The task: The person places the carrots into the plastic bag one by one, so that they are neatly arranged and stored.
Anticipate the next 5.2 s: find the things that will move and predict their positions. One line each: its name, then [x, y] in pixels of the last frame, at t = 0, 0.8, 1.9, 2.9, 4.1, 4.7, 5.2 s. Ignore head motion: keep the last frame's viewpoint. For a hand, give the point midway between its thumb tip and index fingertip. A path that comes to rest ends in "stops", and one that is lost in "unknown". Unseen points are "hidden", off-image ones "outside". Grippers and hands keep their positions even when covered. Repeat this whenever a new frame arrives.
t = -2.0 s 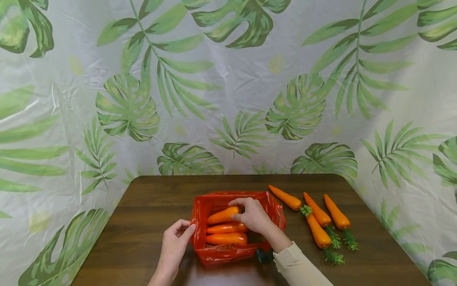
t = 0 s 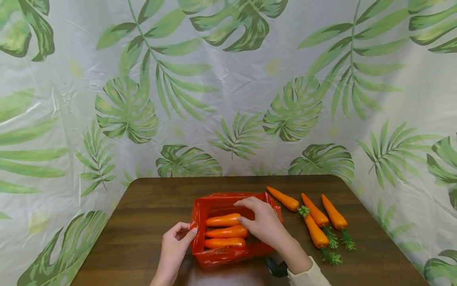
orange carrot: [316, 231] [316, 231] [316, 231] [314, 228] [317, 223] [318, 221] [316, 217]
right hand: [238, 211] [265, 219] [303, 218] [310, 228] [319, 221] [322, 217] [321, 215]

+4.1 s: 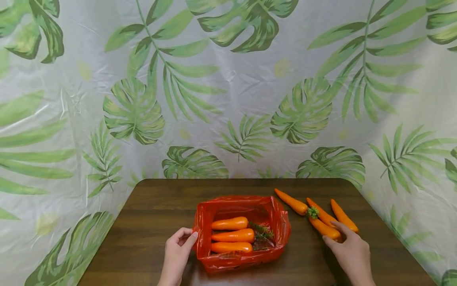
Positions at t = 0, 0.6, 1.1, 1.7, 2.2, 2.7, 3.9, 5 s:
orange carrot: [326, 229] [328, 227] [326, 223] [321, 219] [319, 216] [313, 209] [273, 198] [243, 209]
right hand: [328, 227] [332, 222] [331, 221] [328, 218] [326, 215] [321, 207] [281, 198] [253, 207]

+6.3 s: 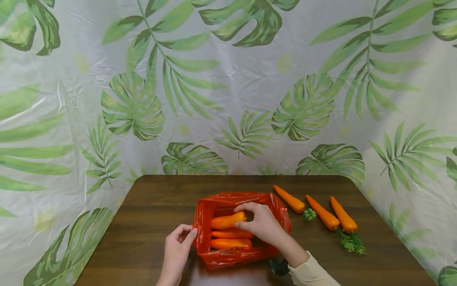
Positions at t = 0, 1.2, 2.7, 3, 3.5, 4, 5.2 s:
right hand: [237, 217] [240, 216] [290, 206] [305, 206] [320, 209] [326, 212] [326, 220]

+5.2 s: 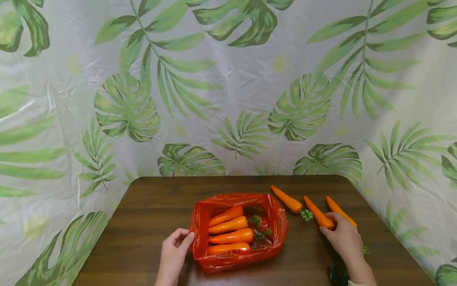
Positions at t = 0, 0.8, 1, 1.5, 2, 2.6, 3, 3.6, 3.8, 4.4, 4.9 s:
orange carrot: [320, 215] [318, 213] [318, 211] [318, 207] [316, 203] [313, 199] [310, 199] [304, 197] [299, 195] [291, 192] [278, 200]
right hand: [324, 220] [324, 220] [324, 216] [325, 211] [323, 208] [321, 205] [318, 205] [312, 203] [309, 201] [303, 198] [292, 203]

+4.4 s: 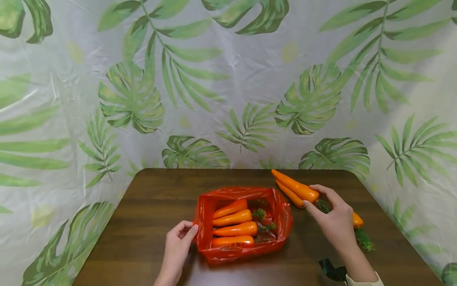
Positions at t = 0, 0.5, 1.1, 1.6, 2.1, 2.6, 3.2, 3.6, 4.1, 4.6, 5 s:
orange carrot: [299, 188] [287, 195] [268, 208] [253, 218] [239, 228] [236, 229] [234, 233] stops
right hand: [309, 194] [298, 199] [280, 210] [265, 219] [251, 224] [245, 224] [243, 229] [245, 225] [257, 210] [281, 194] [288, 189]

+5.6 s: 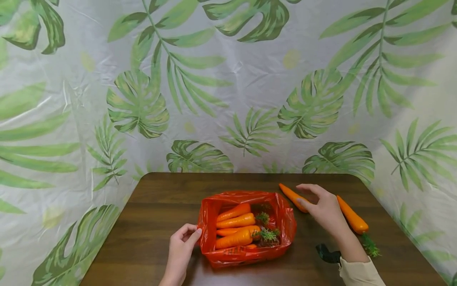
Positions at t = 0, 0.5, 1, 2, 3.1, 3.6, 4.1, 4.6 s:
orange carrot: [295, 199] [295, 199] [296, 198] [297, 197] [299, 194] [297, 191] [292, 190] [284, 192]

